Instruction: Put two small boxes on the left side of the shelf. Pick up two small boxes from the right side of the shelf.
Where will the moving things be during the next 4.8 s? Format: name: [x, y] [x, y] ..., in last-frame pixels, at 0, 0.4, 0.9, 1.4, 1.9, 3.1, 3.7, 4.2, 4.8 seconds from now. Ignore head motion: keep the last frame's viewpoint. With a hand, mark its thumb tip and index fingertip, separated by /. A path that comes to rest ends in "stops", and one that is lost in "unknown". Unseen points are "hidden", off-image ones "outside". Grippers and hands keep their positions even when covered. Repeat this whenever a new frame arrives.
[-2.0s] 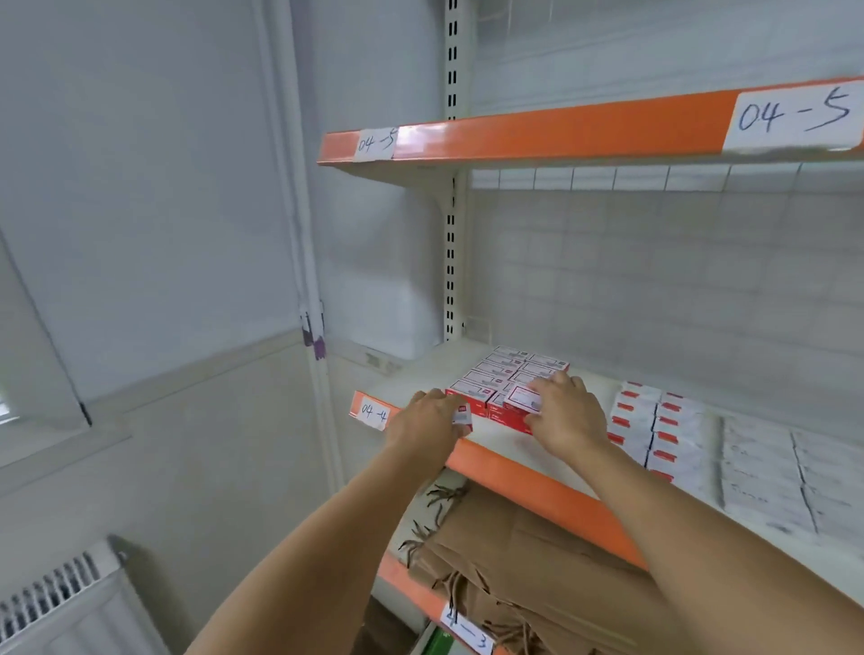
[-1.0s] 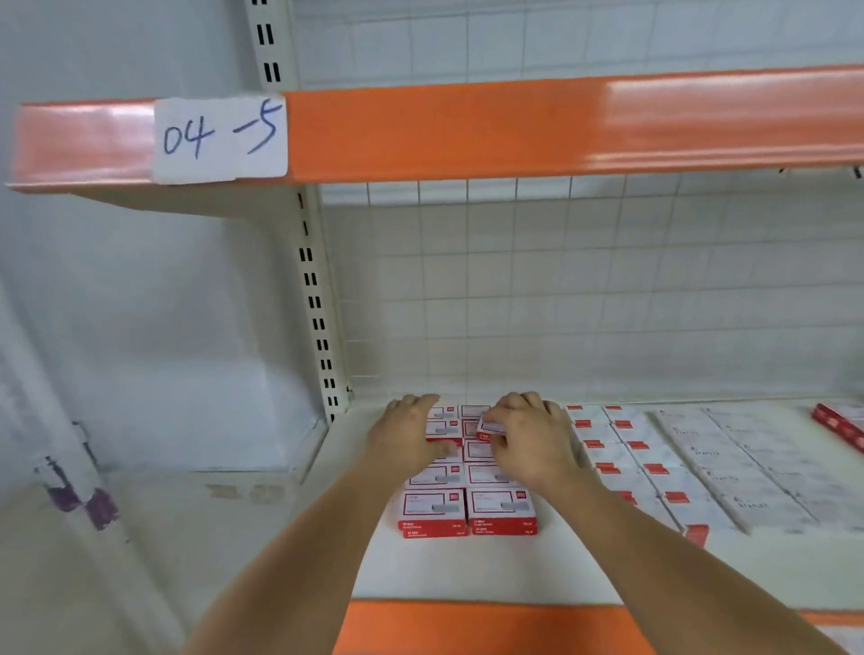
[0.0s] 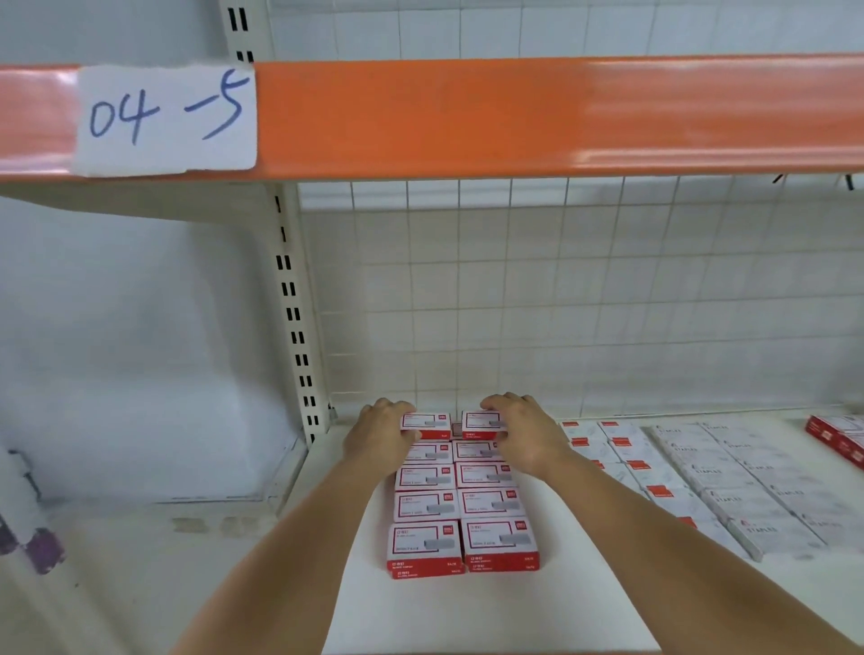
left hand: [416, 425]/[413, 403] [415, 429]/[411, 405] [460, 427]/[445, 393] [718, 506]/[682, 467] outside outside outside outside outside
right hand: [495, 434]/[480, 398] [485, 432]/[468, 401] [527, 436]/[520, 402] [810, 539]/[813, 498] outside outside outside outside outside

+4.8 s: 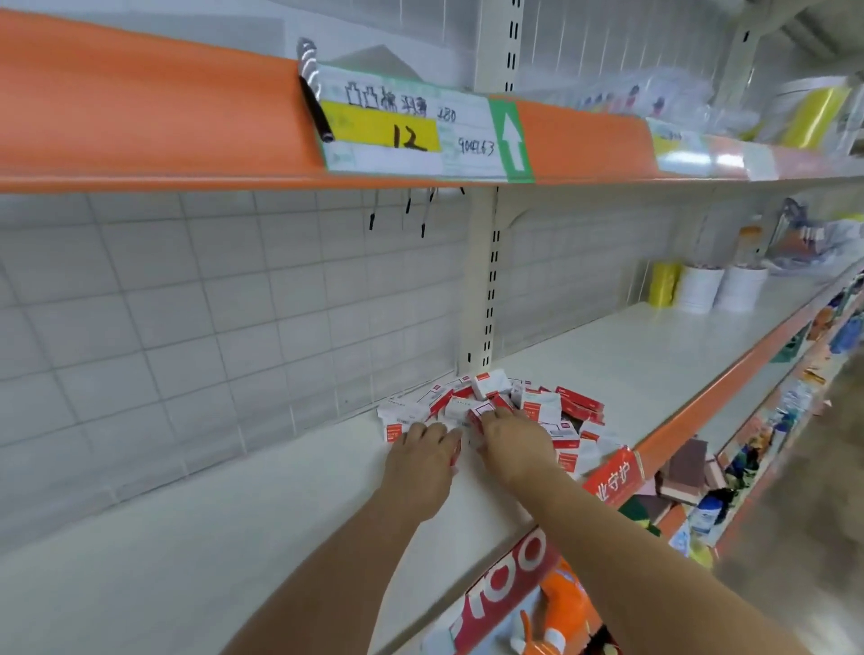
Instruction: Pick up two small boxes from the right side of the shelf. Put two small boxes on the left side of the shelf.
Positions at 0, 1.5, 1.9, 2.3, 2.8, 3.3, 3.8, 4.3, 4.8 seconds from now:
red and white staple box: [486, 411] outside hidden hidden hidden hidden hidden hidden hidden
left hand: [456, 456]/[458, 422] outside unknown
right hand: [485, 438]/[484, 417] outside/[204, 654] unknown

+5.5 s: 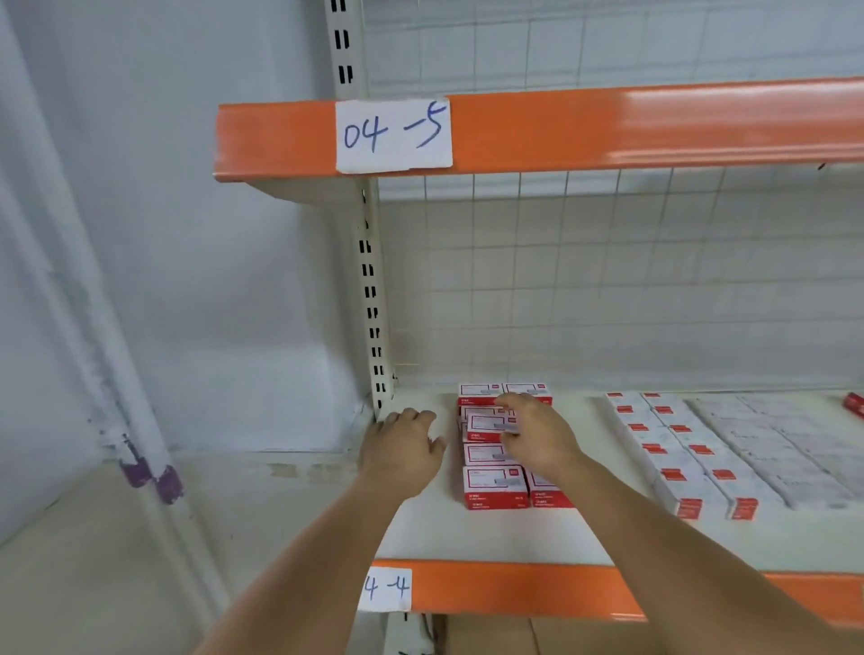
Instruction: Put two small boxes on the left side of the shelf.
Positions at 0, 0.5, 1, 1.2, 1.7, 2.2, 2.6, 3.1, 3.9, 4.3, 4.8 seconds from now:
red and white staple box: [491, 425] [488, 419] [480, 411] stops
small red box with white label: hidden [400, 450] [412, 451] [417, 451] [444, 435] [684, 508] outside outside outside outside outside
left hand: [441, 429]/[433, 409] [471, 411]/[479, 398] [441, 404]/[447, 388] [429, 458]/[415, 411] [428, 447]/[423, 404] [666, 517]/[661, 468] outside outside outside/[837, 382] [861, 393]/[822, 377] outside/[863, 381]
right hand: [506, 434]/[494, 397] [509, 416]/[502, 413] [502, 406]/[494, 395] [494, 412]/[487, 401] [489, 442]/[472, 399] [683, 521]/[663, 474] outside outside outside outside outside

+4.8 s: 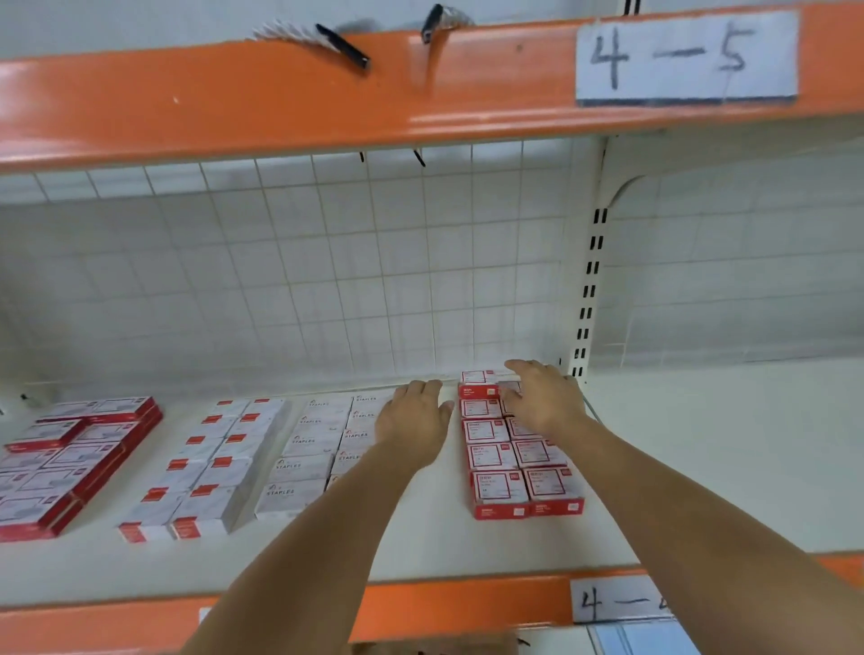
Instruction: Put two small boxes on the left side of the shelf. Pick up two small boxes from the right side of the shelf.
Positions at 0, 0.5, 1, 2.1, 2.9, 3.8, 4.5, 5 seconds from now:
left hand: [447, 395]/[436, 376] [618, 457]/[606, 422] outside outside outside outside outside outside
right hand: [504, 383]/[507, 356] [705, 480]/[716, 442] outside outside outside outside outside outside

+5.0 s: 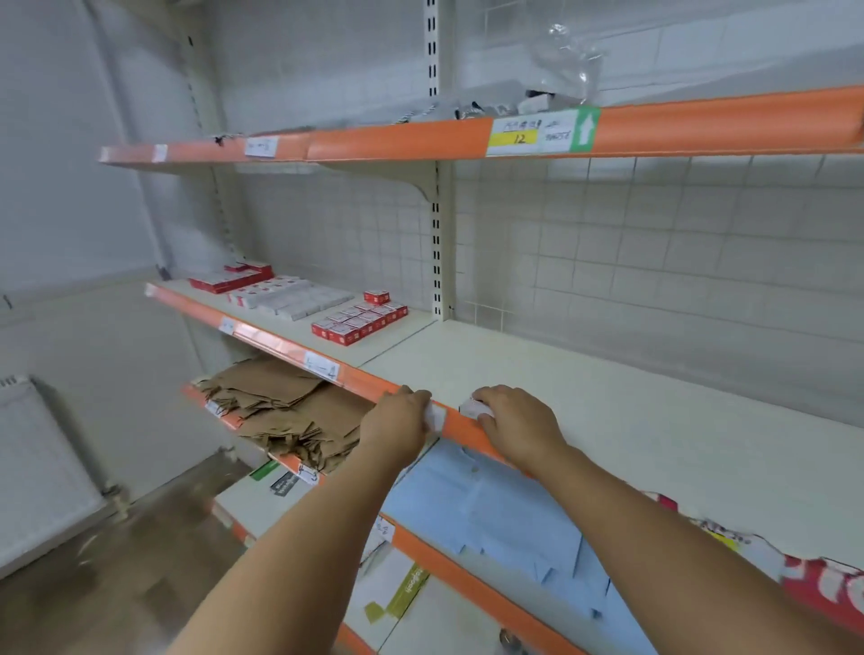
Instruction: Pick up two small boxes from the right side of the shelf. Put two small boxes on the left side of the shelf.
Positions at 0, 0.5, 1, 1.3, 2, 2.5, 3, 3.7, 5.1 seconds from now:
small white box with orange patch: [433, 417] [235, 435] [170, 396] [169, 360] [187, 315] [219, 295] [250, 278] [287, 272] [288, 275]
plain white staples box: [475, 408] [284, 411] [217, 373] [223, 339] [250, 315] [256, 314] stops
left hand: [420, 417]/[425, 409] [216, 438]/[232, 421] [154, 400]/[168, 388] [160, 362]/[170, 348] [181, 317]/[192, 298] [216, 298]/[227, 281] [244, 283]/[252, 266] [279, 273]/[290, 264] [258, 286]/[269, 274]
right hand: [487, 408]/[473, 401] [279, 413]/[277, 392] [210, 372]/[207, 356] [216, 336]/[217, 324] [235, 309]/[245, 301] [238, 299]/[247, 290] [254, 281]/[260, 268] [291, 273]/[300, 263] [246, 312]/[262, 307]

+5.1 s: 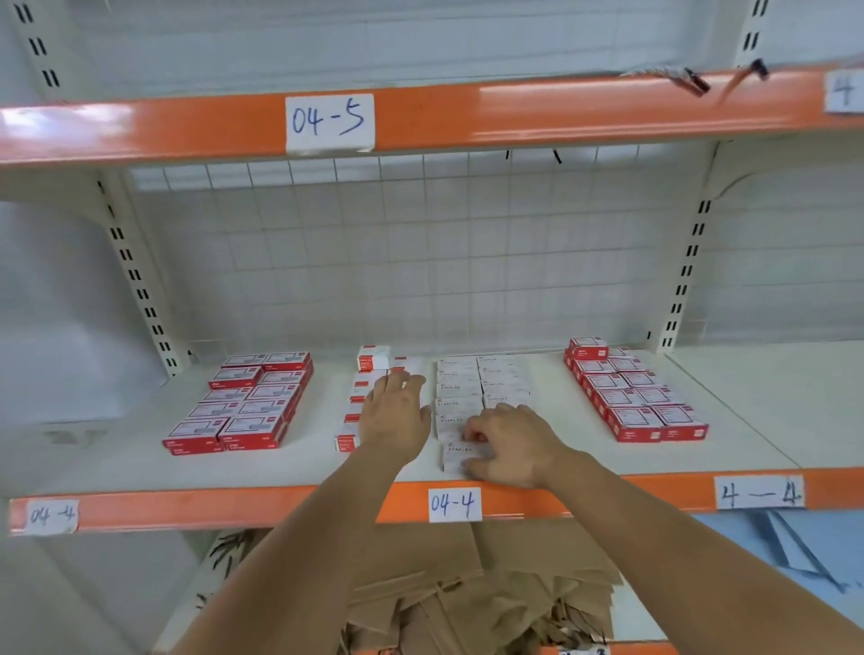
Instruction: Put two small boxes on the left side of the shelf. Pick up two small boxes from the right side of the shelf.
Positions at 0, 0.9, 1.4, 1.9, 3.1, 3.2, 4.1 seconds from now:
plain white staples box: [466, 455] [458, 356] [449, 358] [491, 364] hidden hidden hidden
left hand: [425, 398]/[419, 368] [427, 352]/[427, 330] [425, 349]/[427, 328] [480, 360]/[486, 337] outside outside outside
right hand: [462, 459]/[463, 434] [470, 356]/[464, 340] [463, 357]/[455, 344] [520, 364]/[527, 343] outside outside outside

